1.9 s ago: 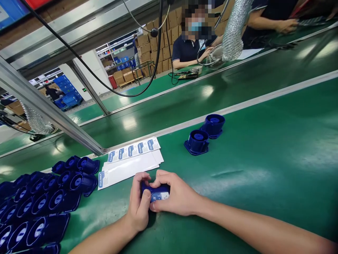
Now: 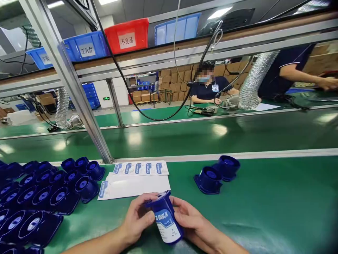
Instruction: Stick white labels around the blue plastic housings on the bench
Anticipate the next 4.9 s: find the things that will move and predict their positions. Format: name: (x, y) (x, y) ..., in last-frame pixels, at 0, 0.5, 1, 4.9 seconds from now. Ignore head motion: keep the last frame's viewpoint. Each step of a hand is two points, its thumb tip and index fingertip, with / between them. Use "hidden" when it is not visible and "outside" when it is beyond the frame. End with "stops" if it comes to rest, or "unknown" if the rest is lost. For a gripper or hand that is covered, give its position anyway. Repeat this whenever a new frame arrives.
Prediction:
blue plastic housing: (166, 219) (157, 215) (158, 214) hidden
blue plastic housing: (27, 250) (27, 250) (27, 250) outside
left hand: (154, 215)/(158, 201) (156, 211)/(154, 200) (162, 219)/(156, 191) unknown
right hand: (174, 214)/(163, 205) (163, 218)/(161, 205) (163, 217)/(163, 204) outside

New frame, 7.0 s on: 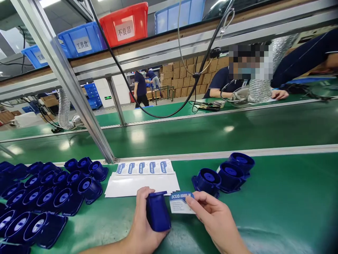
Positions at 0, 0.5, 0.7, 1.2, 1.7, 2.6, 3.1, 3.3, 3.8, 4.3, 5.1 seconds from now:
white and blue label: (182, 203) (178, 206) (177, 209) (174, 216) stops
left hand: (164, 226)/(154, 193) (176, 241)/(159, 191) (173, 233)/(157, 190) (177, 238)/(159, 193) stops
right hand: (186, 196)/(189, 205) (181, 202)/(185, 210) (180, 202)/(186, 214) (176, 211)/(184, 223) stops

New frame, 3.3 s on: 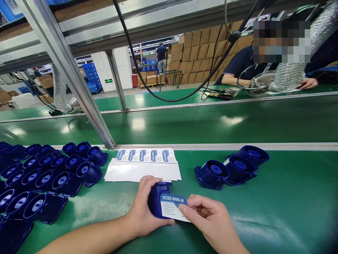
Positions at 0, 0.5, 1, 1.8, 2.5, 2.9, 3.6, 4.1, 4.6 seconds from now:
blue plastic housing: (161, 200) (161, 200) (161, 201) (161, 201) (162, 200) (162, 201) (171, 209) stops
white and blue label: (175, 207) (175, 206) (175, 205) (175, 206) (174, 205) (174, 205) (179, 216) (178, 213) (177, 213)
left hand: (178, 228)/(162, 181) (177, 227)/(163, 181) (177, 227)/(162, 181) (177, 226)/(162, 181) (178, 226)/(161, 182) (174, 219)/(160, 183) (171, 216)/(174, 197) (168, 216)/(174, 193) (176, 222)/(169, 189)
right hand: (178, 203)/(185, 214) (178, 202)/(185, 212) (178, 201)/(184, 211) (178, 202)/(184, 211) (177, 200)/(183, 211) (177, 200)/(180, 212) (169, 206)/(167, 184) (167, 220)/(168, 185) (169, 243)/(169, 184)

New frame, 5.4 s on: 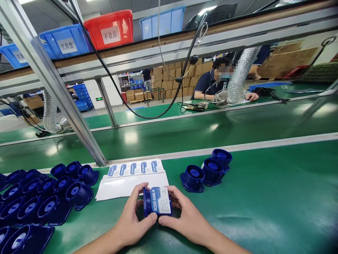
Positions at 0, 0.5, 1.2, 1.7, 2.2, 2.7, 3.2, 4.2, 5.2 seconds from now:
blue plastic housing: (157, 201) (157, 211) (155, 215) (155, 216) (157, 220) (156, 220) (157, 226) (158, 230) (160, 236)
white and blue label: (161, 200) (160, 211) (160, 216) (159, 216) (162, 222) (161, 222) (162, 230) (160, 235) (162, 243)
left hand: (154, 215)/(146, 186) (156, 223)/(152, 204) (158, 229)/(151, 210) (158, 235)/(155, 202) (163, 231)/(159, 210) (161, 225)/(156, 214) (159, 212)/(156, 213) (148, 208)/(153, 205) (152, 215)/(153, 203)
right hand: (160, 219)/(160, 193) (159, 223)/(155, 195) (161, 230)/(156, 203) (160, 233)/(156, 206) (163, 238)/(160, 216) (163, 235)/(160, 220) (162, 219)/(162, 222) (156, 220)/(160, 221) (152, 227)/(153, 227)

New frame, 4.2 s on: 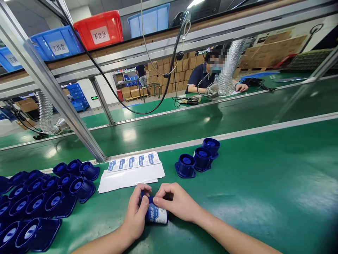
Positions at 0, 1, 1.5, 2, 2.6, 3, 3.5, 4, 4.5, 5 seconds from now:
blue plastic housing: (155, 211) (157, 215) (156, 216) (158, 190) (151, 202) (149, 200) (151, 196) (180, 179) (193, 170) (193, 170)
white and blue label: (157, 214) (159, 220) (158, 222) (159, 194) (149, 207) (145, 206) (147, 203) (176, 188) (202, 175) (202, 175)
left hand: (146, 194)/(151, 192) (149, 199)/(150, 190) (150, 201)/(149, 189) (147, 203)/(147, 177) (147, 198)/(147, 193) (150, 195)/(145, 189) (163, 223)/(144, 176) (151, 201)/(147, 178) (125, 171)/(129, 168) (121, 167)/(123, 171)
right hand: (153, 203)/(158, 204) (150, 209)/(151, 209) (169, 221)/(156, 200) (165, 182)/(153, 188) (157, 201)/(154, 194) (155, 200)/(153, 194) (156, 195)/(155, 184) (177, 179)/(172, 169) (163, 193)/(157, 188) (162, 180)/(160, 179)

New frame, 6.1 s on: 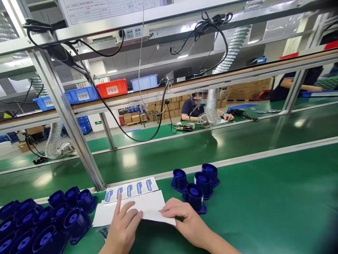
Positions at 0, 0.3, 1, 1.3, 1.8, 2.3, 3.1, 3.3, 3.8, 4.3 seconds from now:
blank white backing sheet: (135, 214) (138, 227) (132, 233) (135, 233) (136, 234) (139, 235) (134, 237) (133, 238) (132, 236) (134, 234)
left hand: (134, 215)/(142, 209) (138, 230)/(143, 237) (150, 239)/(150, 251) (148, 239)/(149, 250) (148, 239)/(150, 246) (149, 239)/(148, 249) (151, 240)/(149, 252) (151, 239)/(150, 251) (150, 237)/(151, 247) (151, 236)/(150, 246)
right hand: (166, 214)/(161, 216) (169, 237)/(167, 233) (170, 231)/(169, 242) (171, 233)/(173, 245) (170, 245)/(166, 249) outside outside outside (173, 238)/(173, 243) (172, 234)/(172, 241)

